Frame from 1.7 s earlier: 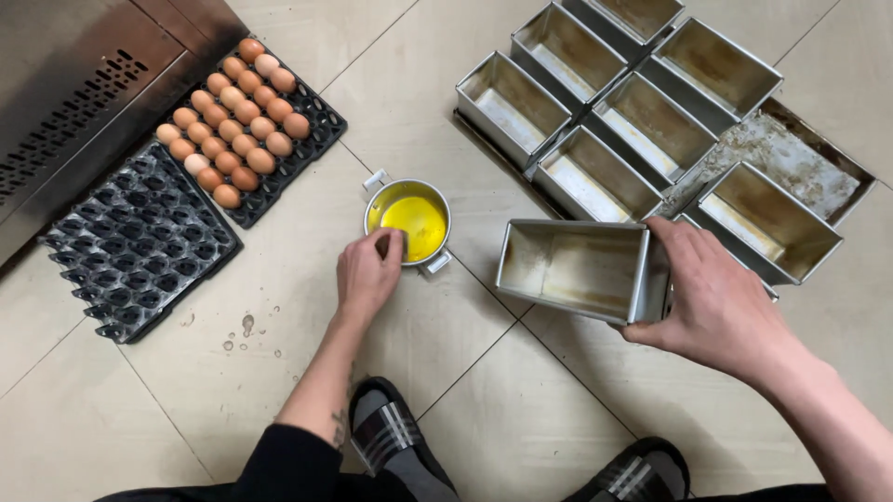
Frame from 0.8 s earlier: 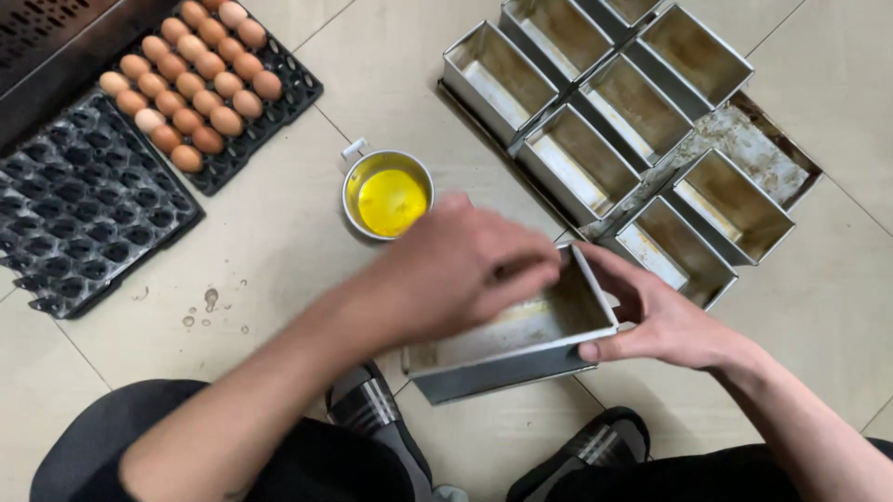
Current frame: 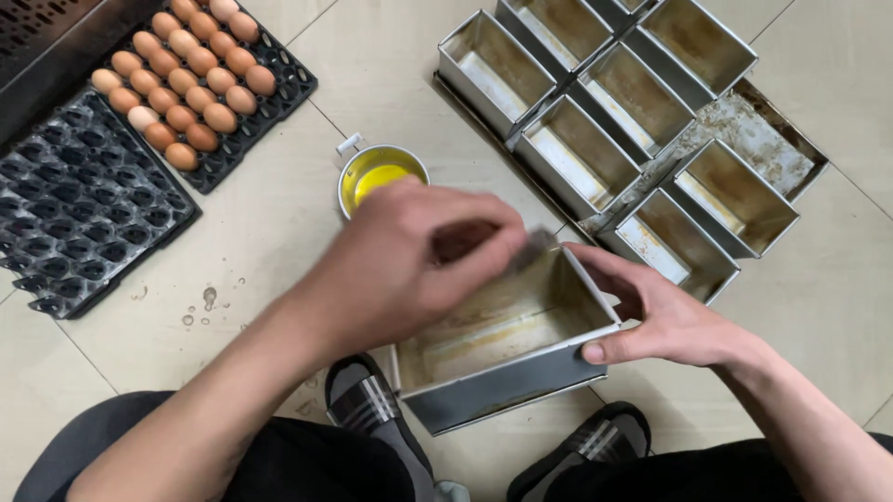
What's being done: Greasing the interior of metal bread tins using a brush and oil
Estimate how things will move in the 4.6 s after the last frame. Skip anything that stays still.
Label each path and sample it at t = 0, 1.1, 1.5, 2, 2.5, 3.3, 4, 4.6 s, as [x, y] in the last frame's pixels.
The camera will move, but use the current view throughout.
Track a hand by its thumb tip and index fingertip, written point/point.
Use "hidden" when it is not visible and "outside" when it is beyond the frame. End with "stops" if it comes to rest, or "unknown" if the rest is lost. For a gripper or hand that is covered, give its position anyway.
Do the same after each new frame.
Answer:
rectangular metal bread tin: [505, 339] [516, 339] [522, 342] [543, 355] [533, 345] [547, 339] [544, 375] [543, 358]
wooden-handled pastry brush: [481, 247] [462, 258] [485, 257] [516, 346] [496, 298] [479, 285] [549, 337] [530, 268]
left hand: [525, 244]/[533, 252] [503, 253]/[506, 260] [527, 251]/[531, 268] [561, 346]/[554, 351] [533, 295]/[523, 314] [531, 277]/[485, 311] [587, 324]/[569, 338] [598, 267]/[570, 291]
right hand: [586, 355]/[552, 249] [596, 359]/[563, 254] [606, 358]/[567, 256] [612, 366]/[570, 256] [610, 365]/[576, 255] [631, 365]/[591, 255] [625, 379]/[583, 262] [630, 374]/[581, 266]

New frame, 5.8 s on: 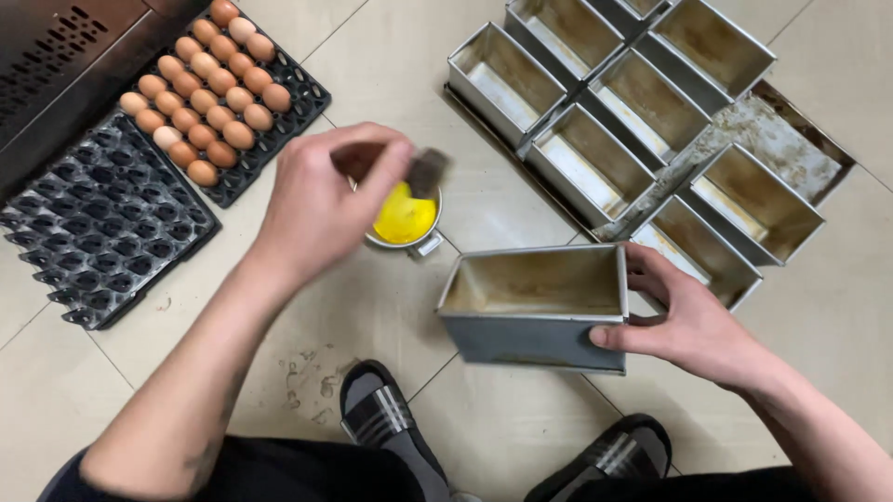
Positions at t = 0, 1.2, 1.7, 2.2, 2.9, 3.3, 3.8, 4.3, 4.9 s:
rectangular metal bread tin: [537, 304] [560, 272] [556, 302] [576, 347] [592, 360] [598, 361] [594, 373] [603, 366] [591, 376]
wooden-handled pastry brush: [391, 165] [382, 222] [488, 303] [504, 338] [504, 329] [514, 347] [530, 368] [495, 330] [519, 344]
left hand: [405, 145]/[412, 162] [395, 209]/[397, 219] [508, 322]/[523, 301] [542, 356]/[536, 357] [543, 346]/[506, 363] [561, 366]/[523, 381] [554, 386]/[519, 393] [540, 345]/[482, 370] [549, 357]/[526, 381]
right hand: [596, 334]/[598, 253] [601, 302]/[638, 223] [622, 346]/[626, 237] [655, 396]/[632, 262] [668, 408]/[651, 273] [670, 407]/[648, 277] [676, 424]/[641, 287] [687, 413]/[653, 274] [688, 418]/[635, 279]

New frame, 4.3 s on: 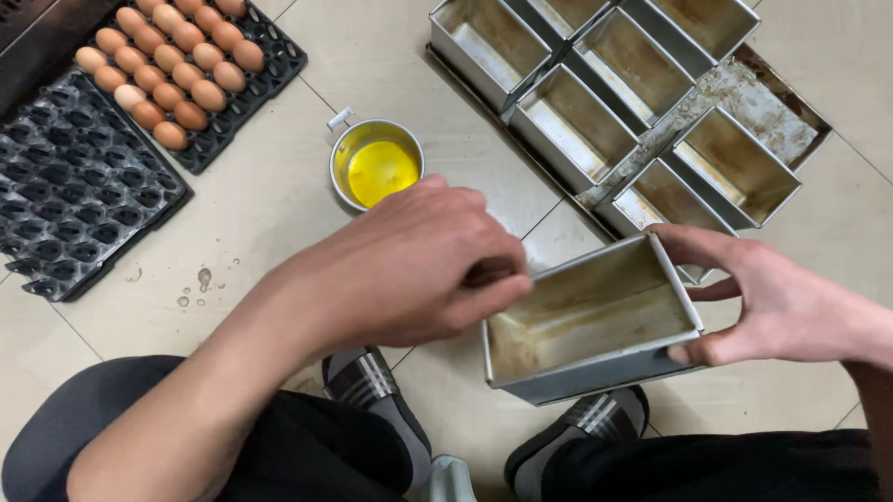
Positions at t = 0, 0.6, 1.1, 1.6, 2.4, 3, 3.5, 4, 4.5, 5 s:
rectangular metal bread tin: [592, 318] [580, 327] [570, 323] [587, 332] [559, 327] [554, 326] [571, 297] [573, 299] [568, 264] [669, 184]
wooden-handled pastry brush: [486, 273] [511, 284] [540, 246] [557, 313] [495, 261] [497, 304] [421, 262] [388, 239] [350, 180] [363, 95]
left hand: [531, 286]/[473, 313] [541, 295]/[517, 321] [614, 241]/[583, 268] [608, 309]/[596, 317] [568, 254]/[553, 289] [540, 319]/[538, 315] [467, 261]/[459, 283] [432, 241]/[428, 248] [384, 168]/[383, 170] [370, 78]/[383, 79]
right hand: [673, 359]/[642, 227] [674, 362]/[624, 232] [659, 343]/[612, 225] [653, 343]/[606, 229] [652, 350]/[599, 243] [642, 357]/[597, 241] [663, 336]/[629, 217] [650, 339]/[627, 216] [650, 333]/[654, 201] [731, 302]/[863, 176]

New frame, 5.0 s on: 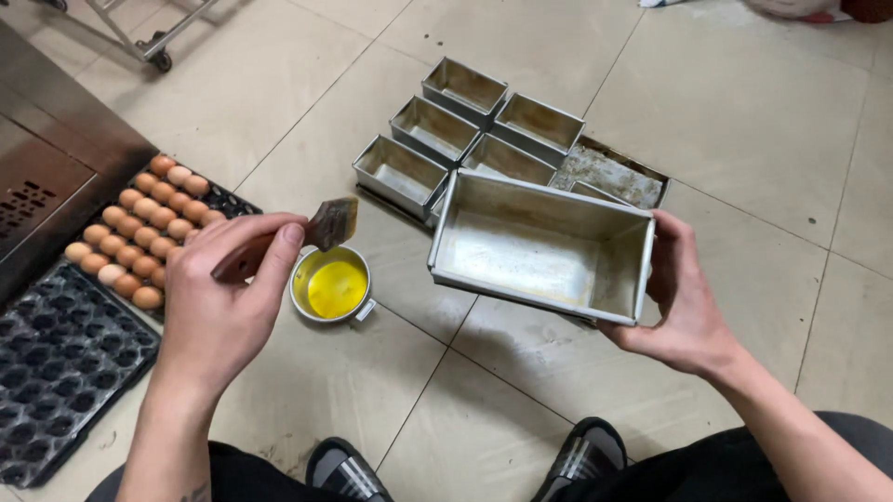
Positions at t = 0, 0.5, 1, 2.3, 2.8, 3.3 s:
rectangular metal bread tin: [543, 248] [557, 237] [553, 236] [625, 189] [632, 196] [551, 155]
wooden-handled pastry brush: [290, 237] [273, 246] [269, 258] hidden [269, 326] hidden
worn baking tray of bread tins: [509, 159] [509, 159] [509, 159] [509, 159] [522, 172] [439, 149]
left hand: [293, 226]/[303, 225] [280, 244]/[288, 236] [274, 258]/[282, 245] unknown
right hand: [607, 321]/[643, 214] [591, 338]/[660, 243] [598, 324]/[663, 221] [656, 224]/[679, 189] [637, 265]/[642, 264] [560, 218]/[565, 224]

